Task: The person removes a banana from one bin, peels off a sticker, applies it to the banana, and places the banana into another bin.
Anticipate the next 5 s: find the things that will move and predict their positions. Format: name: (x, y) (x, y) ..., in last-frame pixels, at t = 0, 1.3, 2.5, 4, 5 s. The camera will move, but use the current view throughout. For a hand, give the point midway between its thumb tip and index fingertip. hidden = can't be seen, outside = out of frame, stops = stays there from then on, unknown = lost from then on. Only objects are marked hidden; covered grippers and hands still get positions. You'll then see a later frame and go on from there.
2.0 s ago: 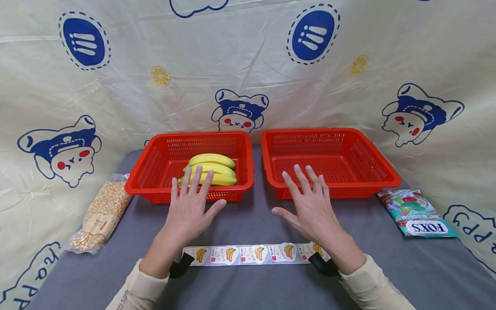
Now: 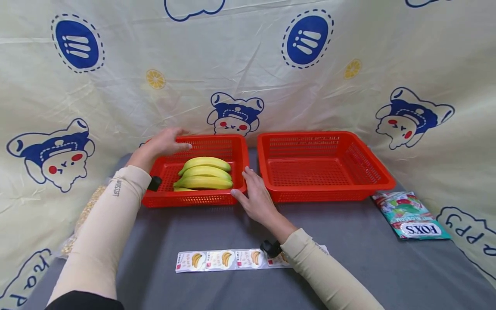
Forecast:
yellow banana: (204, 182) (204, 182) (204, 181) (202, 177) (228, 224)
left hand: (201, 141) (207, 169) (206, 181) (195, 180) (227, 222)

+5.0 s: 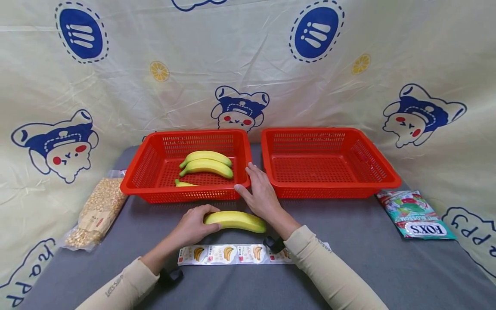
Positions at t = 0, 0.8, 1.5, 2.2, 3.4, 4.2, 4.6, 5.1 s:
yellow banana: (232, 220) (249, 220) stops
left hand: (230, 218) (248, 220) (249, 220) (284, 248) (288, 254) stops
right hand: (249, 178) (249, 177) (271, 185) (309, 229) (317, 247) (320, 249) (322, 249) (330, 253)

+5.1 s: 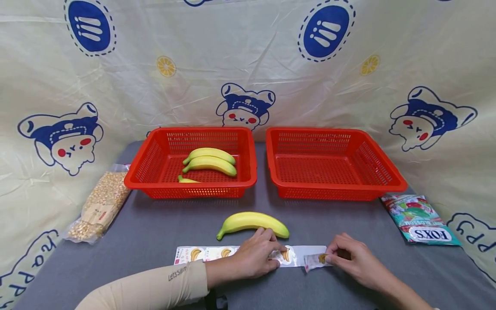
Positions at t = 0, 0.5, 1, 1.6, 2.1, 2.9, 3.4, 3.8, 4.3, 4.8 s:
white banana-print sticker: (317, 261) (313, 251) (284, 238) (263, 228) (256, 219) stops
left hand: (290, 255) (289, 252) (286, 239) (263, 225) (256, 215) (255, 215) (255, 215) (257, 212) (255, 214) (256, 216)
right hand: (333, 255) (325, 246) (298, 236) (281, 227) (273, 218) (271, 217) (271, 216) (269, 214) (269, 213) (266, 216)

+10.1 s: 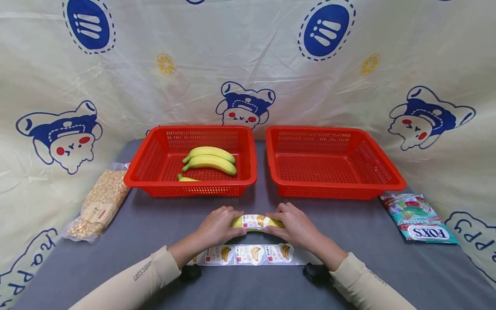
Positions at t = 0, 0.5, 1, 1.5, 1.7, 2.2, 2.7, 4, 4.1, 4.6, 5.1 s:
yellow banana: (253, 222) (252, 223) (253, 223) (253, 224) (253, 224) (267, 215) (312, 155) (307, 178) stops
white banana-print sticker: (256, 221) (256, 221) (255, 222) (255, 222) (256, 223) (268, 213) (310, 154) (314, 178) stops
left hand: (254, 221) (245, 224) (244, 224) (244, 224) (245, 224) (255, 213) (293, 159) (307, 174) (307, 174) (312, 167) (296, 156)
right hand: (273, 222) (273, 222) (289, 217) (332, 194) (341, 188) (340, 186) (340, 186) (341, 187) (342, 187) (340, 186) (323, 193)

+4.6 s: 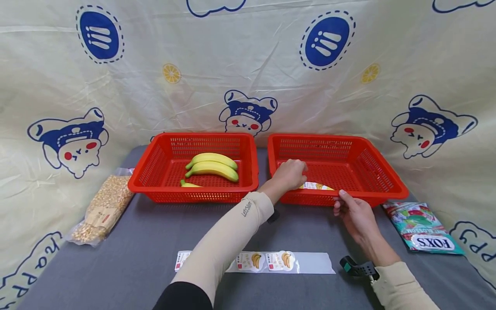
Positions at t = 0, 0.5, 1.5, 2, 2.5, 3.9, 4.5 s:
left hand: (313, 174) (297, 162) (220, 128) (213, 125) (214, 143) (217, 171) (217, 166)
right hand: (342, 193) (325, 200) (259, 178) stops

